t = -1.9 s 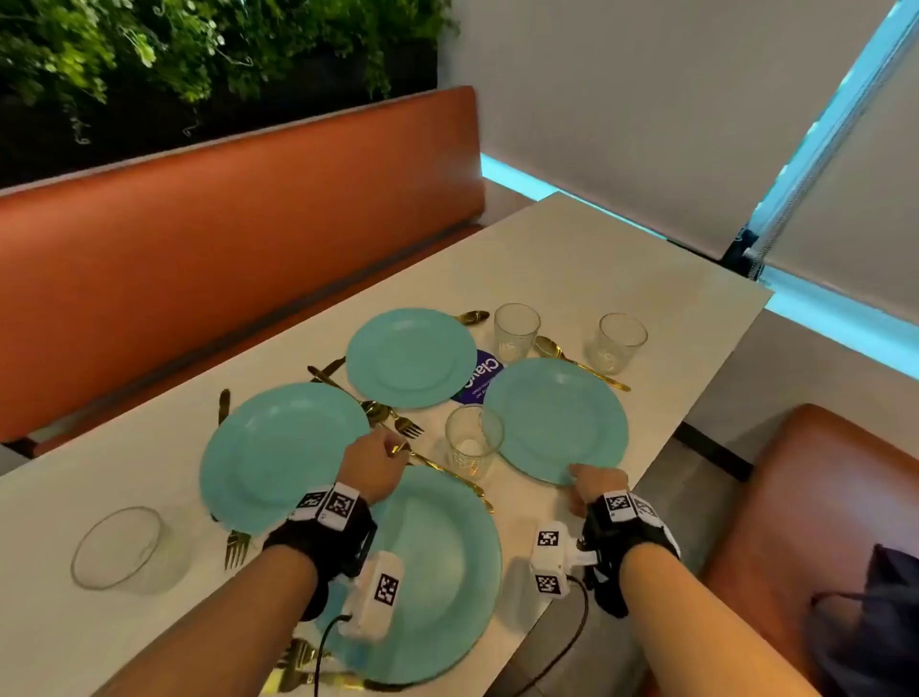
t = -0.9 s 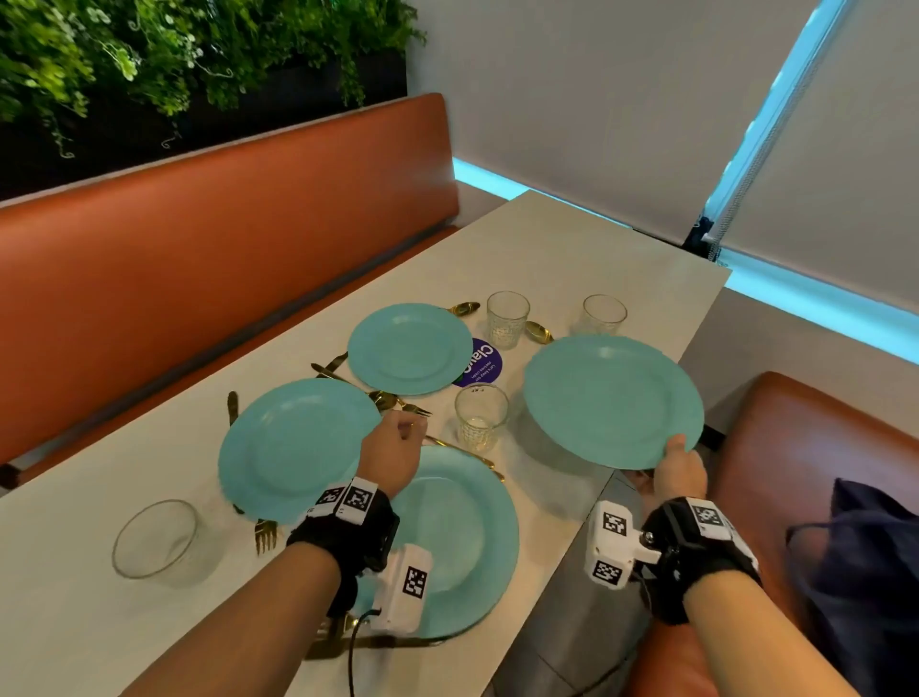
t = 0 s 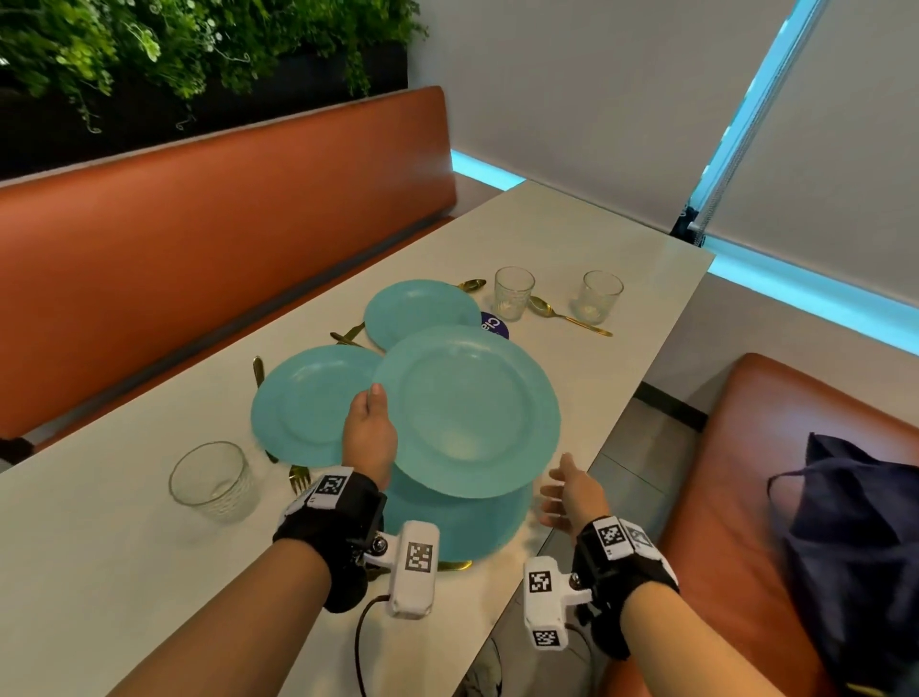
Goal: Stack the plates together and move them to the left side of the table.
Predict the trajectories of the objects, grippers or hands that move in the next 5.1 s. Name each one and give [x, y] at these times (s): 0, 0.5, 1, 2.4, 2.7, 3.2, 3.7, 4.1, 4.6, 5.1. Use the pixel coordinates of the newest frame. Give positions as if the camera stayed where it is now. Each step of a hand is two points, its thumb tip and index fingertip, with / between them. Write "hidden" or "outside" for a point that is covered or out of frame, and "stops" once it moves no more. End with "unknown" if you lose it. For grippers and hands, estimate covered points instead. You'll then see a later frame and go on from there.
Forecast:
teal plate: [465, 411] [431, 417] [448, 410] [328, 315] [326, 322] [337, 312] [386, 328] [436, 378] [458, 403] [477, 376]
teal plate: [459, 520] [462, 518] [507, 497] hidden hidden hidden hidden hidden hidden hidden
teal plate: [421, 309] [421, 309] [421, 309] [429, 299] [427, 302] [439, 292] [481, 316] [528, 355] hidden hidden
left hand: [375, 382]/[392, 388] [336, 389]/[354, 390] [348, 382]/[364, 379] [261, 325]/[253, 320] [260, 330]/[252, 326] [263, 323]/[260, 318] [302, 318]/[301, 311] [347, 348]/[344, 344] [358, 371]/[364, 369] [356, 448]/[362, 452]
right hand: [560, 455]/[541, 477] [527, 472]/[517, 501] [575, 434]/[553, 444] [453, 323]/[456, 314] [454, 331]/[460, 322] [458, 311]/[469, 306] [496, 314]/[481, 324] [525, 367]/[514, 368] [543, 372]/[523, 380] [561, 342]/[542, 350]

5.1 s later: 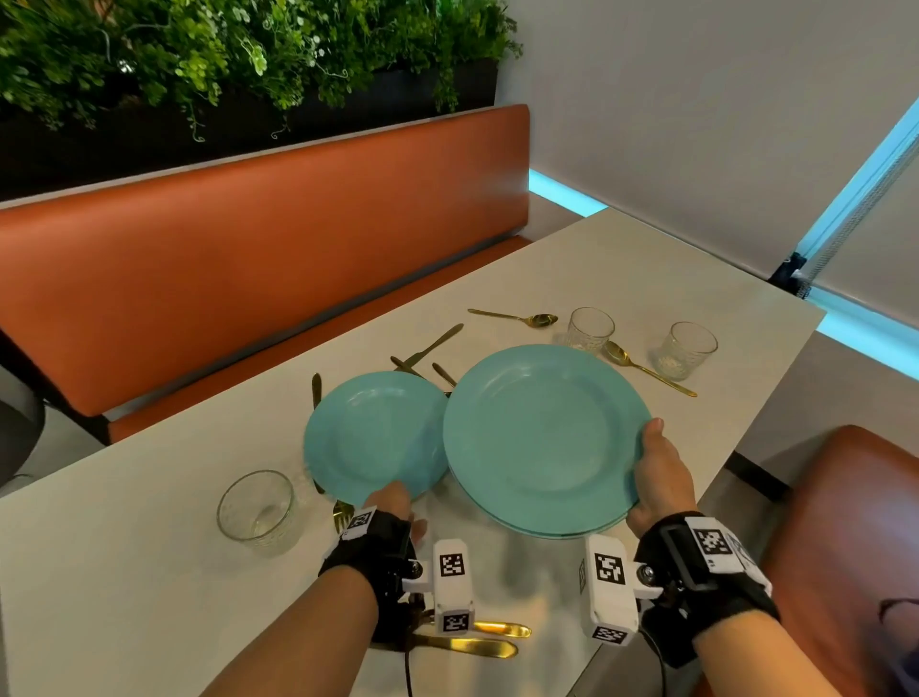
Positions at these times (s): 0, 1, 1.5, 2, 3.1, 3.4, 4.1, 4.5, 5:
teal plate: [547, 438] [527, 421] [504, 440] [413, 424] [122, 534] [116, 535] [136, 513] [115, 519] [126, 516]
teal plate: [376, 437] [393, 397] [387, 415] hidden hidden hidden hidden hidden hidden
left hand: [405, 491]/[411, 498] [351, 417]/[350, 403] [361, 428]/[381, 411] [286, 409]/[339, 410] [9, 587]/[23, 598] outside [25, 568]/[31, 570] [29, 558]/outside [212, 553]/[181, 520]
right hand: [652, 418]/[627, 421] [636, 400]/[610, 401] [615, 418]/[592, 423] [510, 397]/[495, 404] [166, 497]/[187, 493] [150, 503]/[188, 490] [184, 486]/[229, 458] [158, 469]/[204, 430] [382, 456]/[391, 432]

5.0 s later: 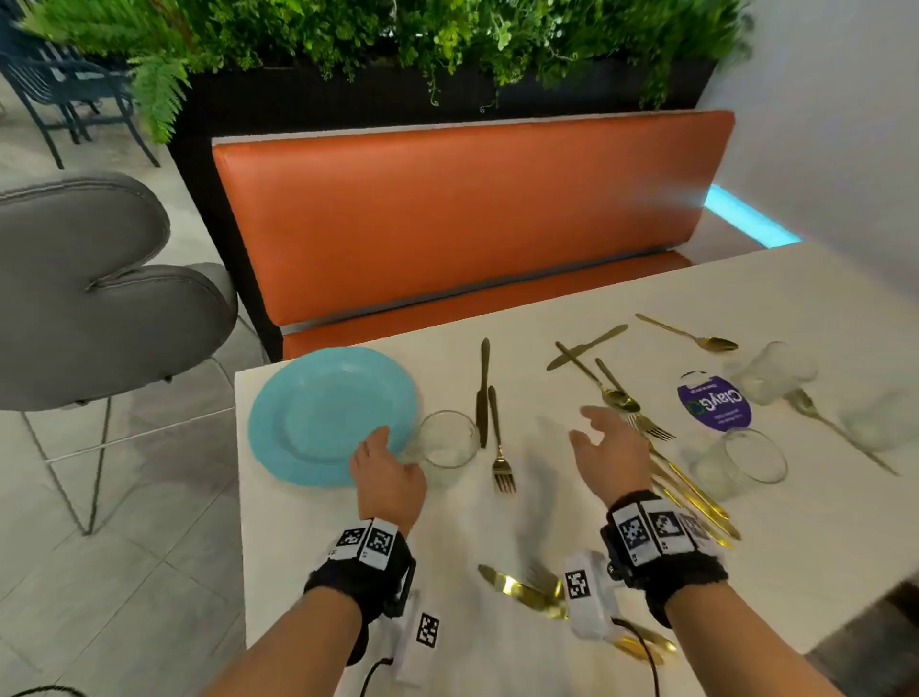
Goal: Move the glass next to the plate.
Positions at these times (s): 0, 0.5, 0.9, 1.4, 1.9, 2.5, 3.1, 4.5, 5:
clear drinking glass: [445, 447] [445, 447] [451, 439] [457, 443] [391, 505] [312, 532] [309, 522] [306, 508] [306, 508]
clear drinking glass: [741, 463] [741, 463] [731, 467] [734, 462] [565, 463] [412, 501] [393, 498] [381, 498] [381, 498]
left hand: [404, 468]/[381, 432] [477, 465]/[399, 430] [479, 463]/[413, 441] [486, 467]/[430, 444] [427, 533]/[368, 500] [351, 561]/[295, 527] [343, 557]/[294, 525] [541, 507]/[472, 440] [751, 432]/[706, 384]
right hand: [574, 432]/[580, 412] [740, 513]/[806, 509] [707, 496]/[748, 476] [710, 485]/[743, 459] [546, 516]/[571, 461] [394, 553]/[423, 489] [375, 547]/[411, 484] [598, 511]/[631, 453] [857, 487]/[893, 481]

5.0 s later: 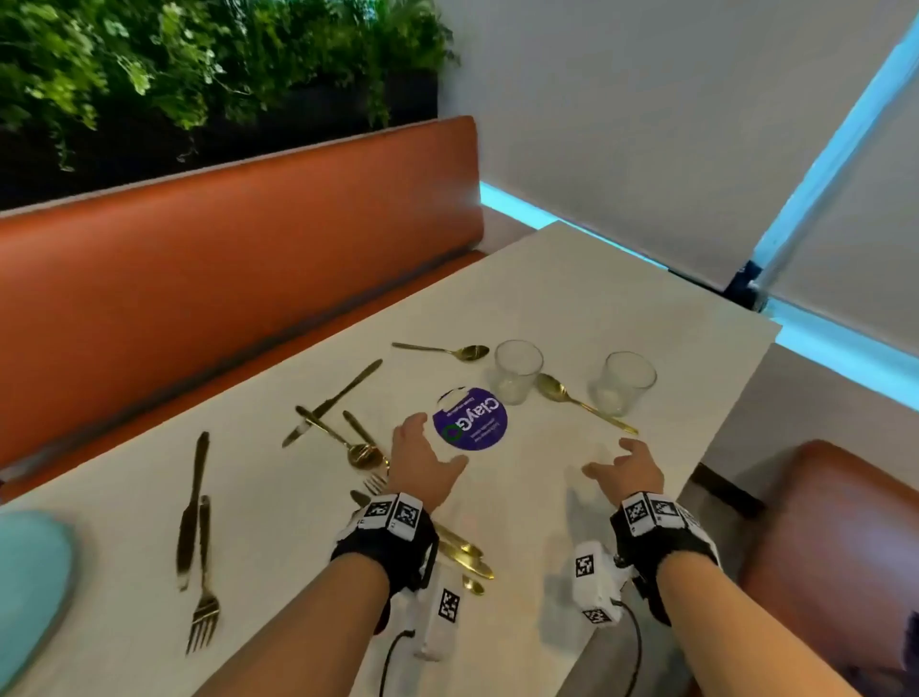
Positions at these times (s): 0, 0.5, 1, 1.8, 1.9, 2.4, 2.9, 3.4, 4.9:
clear drinking glass: [515, 371] [515, 371] [515, 368] [409, 457] [365, 505] outside outside outside outside
clear drinking glass: [623, 382] [623, 382] [628, 379] [528, 445] [483, 488] outside outside outside outside
left hand: [468, 456]/[426, 414] [532, 396]/[478, 367] [535, 389]/[501, 367] [435, 500]/[393, 451] [390, 555]/[352, 501] outside outside outside outside
right hand: [585, 468]/[618, 447] [601, 410]/[644, 398] [598, 400]/[639, 392] [492, 482]/[536, 446] [447, 532]/[493, 485] outside/[246, 694] outside outside outside

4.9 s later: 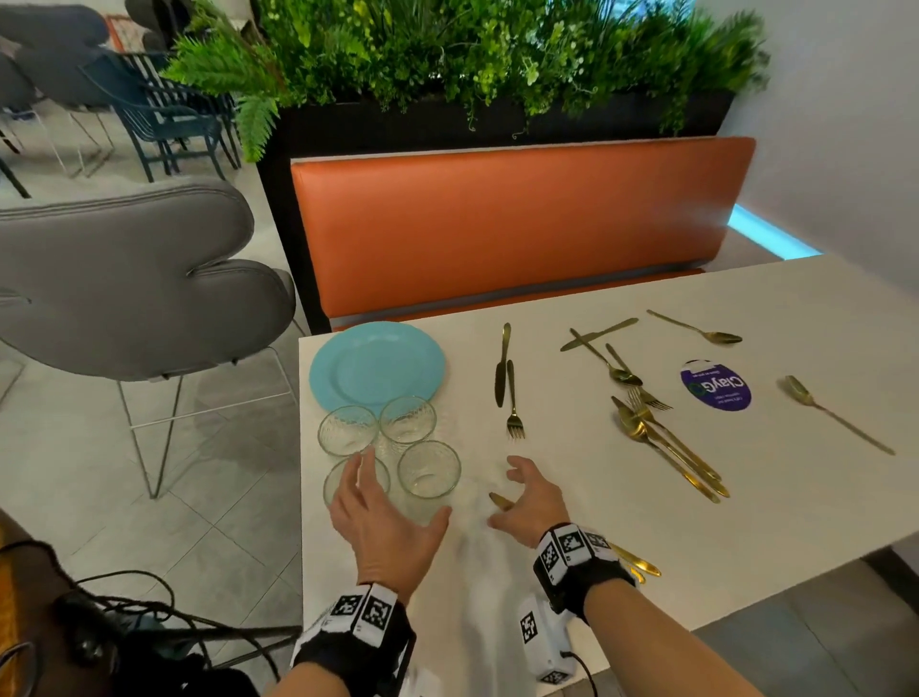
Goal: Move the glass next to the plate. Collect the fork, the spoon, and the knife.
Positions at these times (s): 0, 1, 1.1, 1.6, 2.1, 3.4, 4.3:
gold spoon: [662, 454] [641, 436] [640, 436] [642, 416] [610, 404] [608, 382] [545, 356]
gold fork: [668, 433] [668, 433] [668, 433] [668, 433] [665, 426] [609, 385] hidden
left hand: [454, 507]/[374, 446] [623, 431]/[620, 426] [624, 431]/[621, 427] [650, 413]/[644, 441] [616, 401]/[621, 418] [625, 392]/[626, 406] [549, 360]/[554, 367]
right hand: [484, 524]/[502, 461] [673, 447]/[664, 453] [670, 448]/[663, 455] [644, 433]/[658, 442] [683, 429]/[680, 436] [616, 409]/[623, 411] [613, 352]/[611, 361]

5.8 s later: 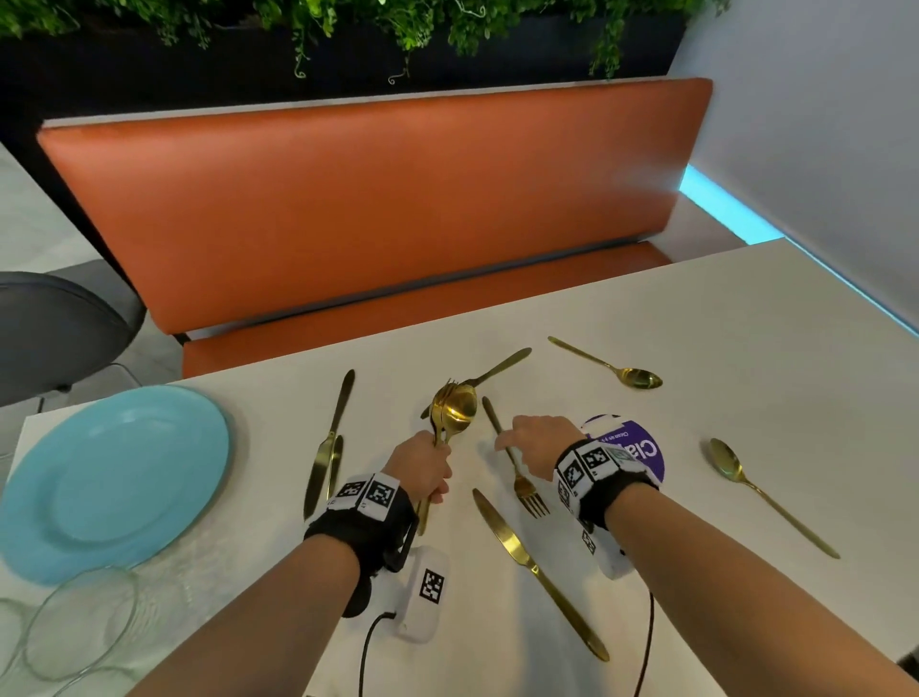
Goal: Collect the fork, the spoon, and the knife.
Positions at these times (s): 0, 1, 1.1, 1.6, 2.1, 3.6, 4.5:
gold spoon: [442, 435] [475, 415] [485, 412] [502, 408] [539, 416] [506, 392] [493, 400]
gold fork: [513, 461] [508, 427] [504, 427] hidden hidden hidden hidden
gold spoon: [761, 493] [761, 493] [761, 493] [761, 493] [748, 484] [505, 379] [494, 385]
gold spoon: [609, 365] [609, 365] [609, 365] [609, 365] [609, 365] [600, 359] [601, 388]
left hand: [443, 447]/[450, 450] [488, 424]/[492, 434] [495, 419]/[500, 430] [502, 415]/[512, 426] [544, 420]/[547, 430] [510, 401]/[519, 409] [501, 405]/[507, 414]
right hand: [524, 449]/[493, 440] [501, 425]/[511, 424] [498, 427]/[503, 433] [558, 420]/[556, 423] [770, 504]/[764, 517] [601, 360]/[604, 360] [597, 389]/[597, 398]

